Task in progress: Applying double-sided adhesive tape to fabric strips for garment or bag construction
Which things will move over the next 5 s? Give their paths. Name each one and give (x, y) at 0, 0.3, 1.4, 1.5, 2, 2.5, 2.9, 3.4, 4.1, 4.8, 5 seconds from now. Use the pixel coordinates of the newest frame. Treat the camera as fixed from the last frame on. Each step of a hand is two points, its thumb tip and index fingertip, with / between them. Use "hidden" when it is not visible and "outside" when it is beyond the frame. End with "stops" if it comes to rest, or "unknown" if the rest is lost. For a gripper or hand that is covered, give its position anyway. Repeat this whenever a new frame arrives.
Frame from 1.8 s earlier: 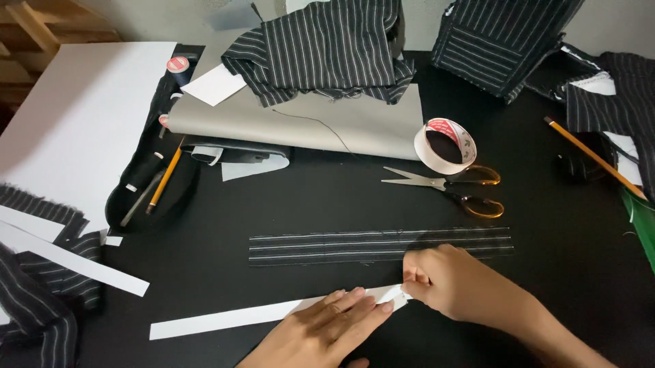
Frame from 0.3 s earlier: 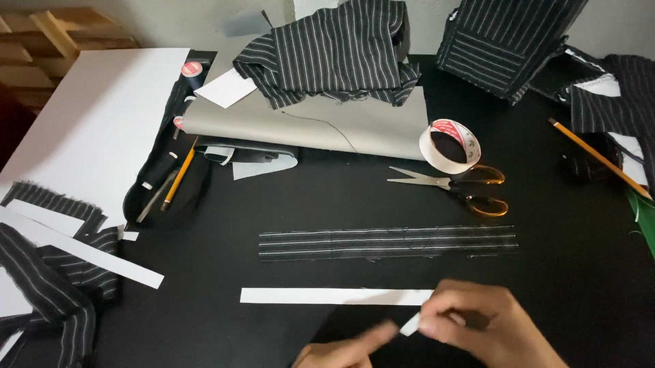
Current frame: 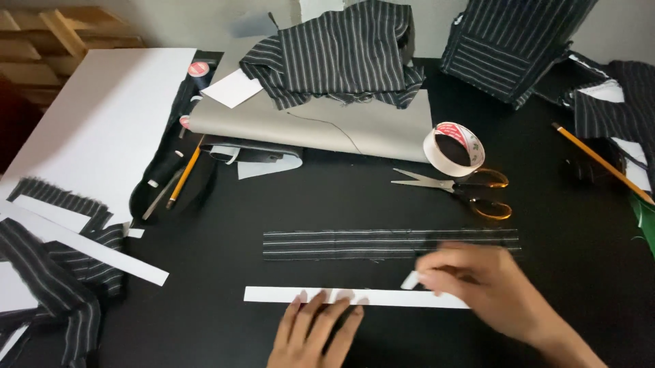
long white paper strip: (370, 297) (395, 294) (392, 294) (392, 294) (398, 325) (391, 326) (390, 327) (385, 322) (381, 323) stops
small white tape piece: (410, 280) (285, 283) (278, 305) stops
left hand: (359, 343)/(363, 309) (379, 337)/(385, 321) (269, 323)/(266, 289) (265, 331)/(266, 303) (265, 335)/(264, 311) (262, 332)/(263, 312) (262, 332)/(260, 312) (260, 330)/(260, 315) (261, 332)/(261, 306) (261, 333)/(265, 305) (265, 331)/(266, 306)
right hand: (419, 273)/(416, 287) (289, 276)/(289, 285) (309, 342)/(281, 315) (308, 338)/(283, 314) (311, 337)/(286, 313) (306, 347)/(284, 315) (308, 345)/(287, 317) (303, 347)/(279, 316) (299, 343)/(278, 317) (301, 345)/(280, 317) (305, 338)/(286, 314)

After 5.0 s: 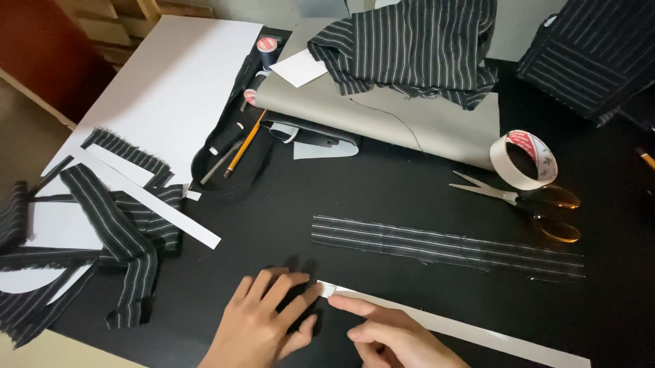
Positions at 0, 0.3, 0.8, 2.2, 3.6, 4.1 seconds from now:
long white paper strip: (448, 325) (450, 320) (459, 324) (490, 273) stops
roll of double-sided tape: (523, 160) (523, 160) (523, 160) (523, 160) (427, 223) (423, 211)
small white tape piece: (327, 290) (328, 291) (323, 278) hidden hidden hidden
left hand: (315, 311)/(318, 287) (321, 310)/(319, 287) (323, 312)/(328, 280) (298, 249)/(305, 238) (433, 239)/(458, 193) (450, 248)/(435, 157)
right hand: (353, 326)/(331, 299) (382, 352)/(378, 289) (419, 351)/(390, 300) (642, 289)/(643, 261) (480, 226)/(440, 209) (447, 256)/(419, 228)

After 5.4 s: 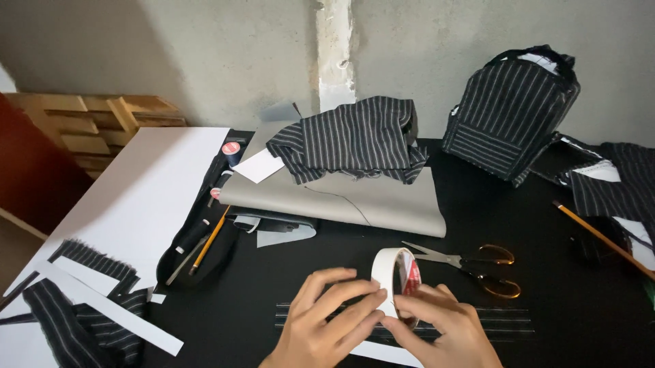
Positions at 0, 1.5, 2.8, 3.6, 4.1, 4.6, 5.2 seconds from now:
roll of double-sided tape: (396, 285) (390, 283) (386, 280) (379, 277) (360, 262) (348, 271) (339, 269)
left hand: (381, 310)/(382, 294) (379, 305)/(382, 309) (369, 297)/(379, 281) (371, 296)/(365, 262) (370, 300)/(369, 277) (370, 300)/(377, 288) (361, 293)/(362, 281)
right hand: (385, 317)/(394, 320) (388, 327)/(386, 280) (380, 337)/(394, 262) (373, 342)/(395, 261) (387, 319)/(394, 264) (396, 309)/(395, 291) (515, 302)/(491, 293)

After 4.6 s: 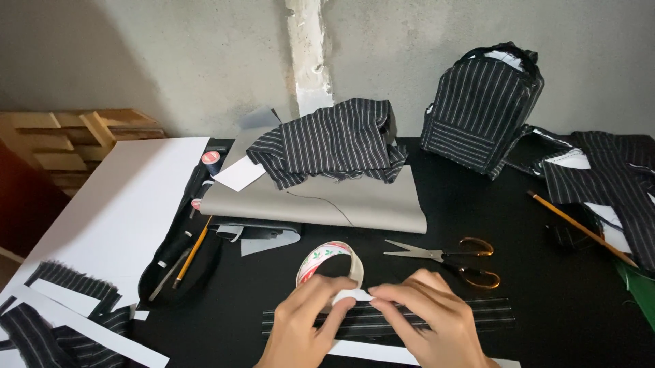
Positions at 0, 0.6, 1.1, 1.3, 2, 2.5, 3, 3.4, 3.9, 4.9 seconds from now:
orange-handled scissors: (443, 256) (443, 257) (447, 260) (447, 260) (444, 264) (423, 262) (389, 302) stops
left hand: (349, 299)/(355, 286) (341, 293)/(341, 281) (342, 294)/(342, 283) (342, 295)/(342, 282) (341, 296)/(342, 283) (333, 287)/(329, 271) (331, 283)/(324, 267) stops
right hand: (375, 306)/(373, 289) (493, 290)/(471, 283) (488, 275)/(464, 258) (494, 269)/(468, 253) (478, 283)/(468, 266) (428, 317)/(429, 290) (386, 347)/(406, 314) (383, 340)/(410, 313) (382, 338)/(411, 312) (383, 333)/(418, 304)

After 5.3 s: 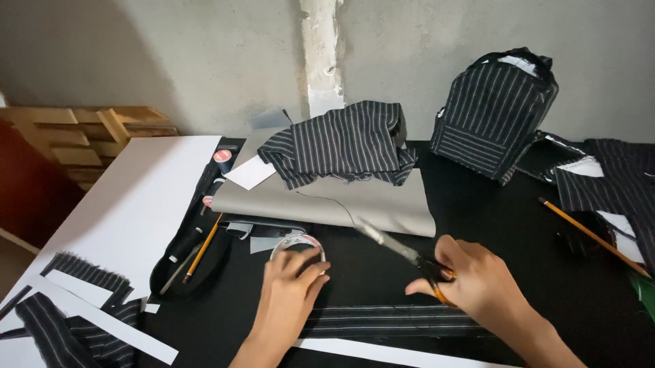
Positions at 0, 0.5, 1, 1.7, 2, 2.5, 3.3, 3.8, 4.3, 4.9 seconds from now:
orange-handled scissors: (419, 261) (398, 284) (451, 248) (460, 240) stops
small white tape piece: (374, 234) (346, 279) (339, 275) (365, 300) (374, 306) (379, 307) (418, 360) (405, 354) (404, 364) (403, 366)
left hand: (325, 276)/(329, 263) (339, 277)/(340, 272) (338, 278)/(337, 281) (362, 303)/(355, 262) (370, 313)/(364, 268) (374, 313)/(365, 268) outside/(387, 352) outside/(387, 358) outside outside
right hand: (412, 294)/(450, 272) (396, 317)/(430, 281) (461, 279)/(470, 236) (387, 317)/(380, 285) (386, 310)/(384, 308) (391, 306)/(392, 310) (437, 365)/outside (414, 350)/(410, 366) (417, 360)/outside (413, 363)/outside

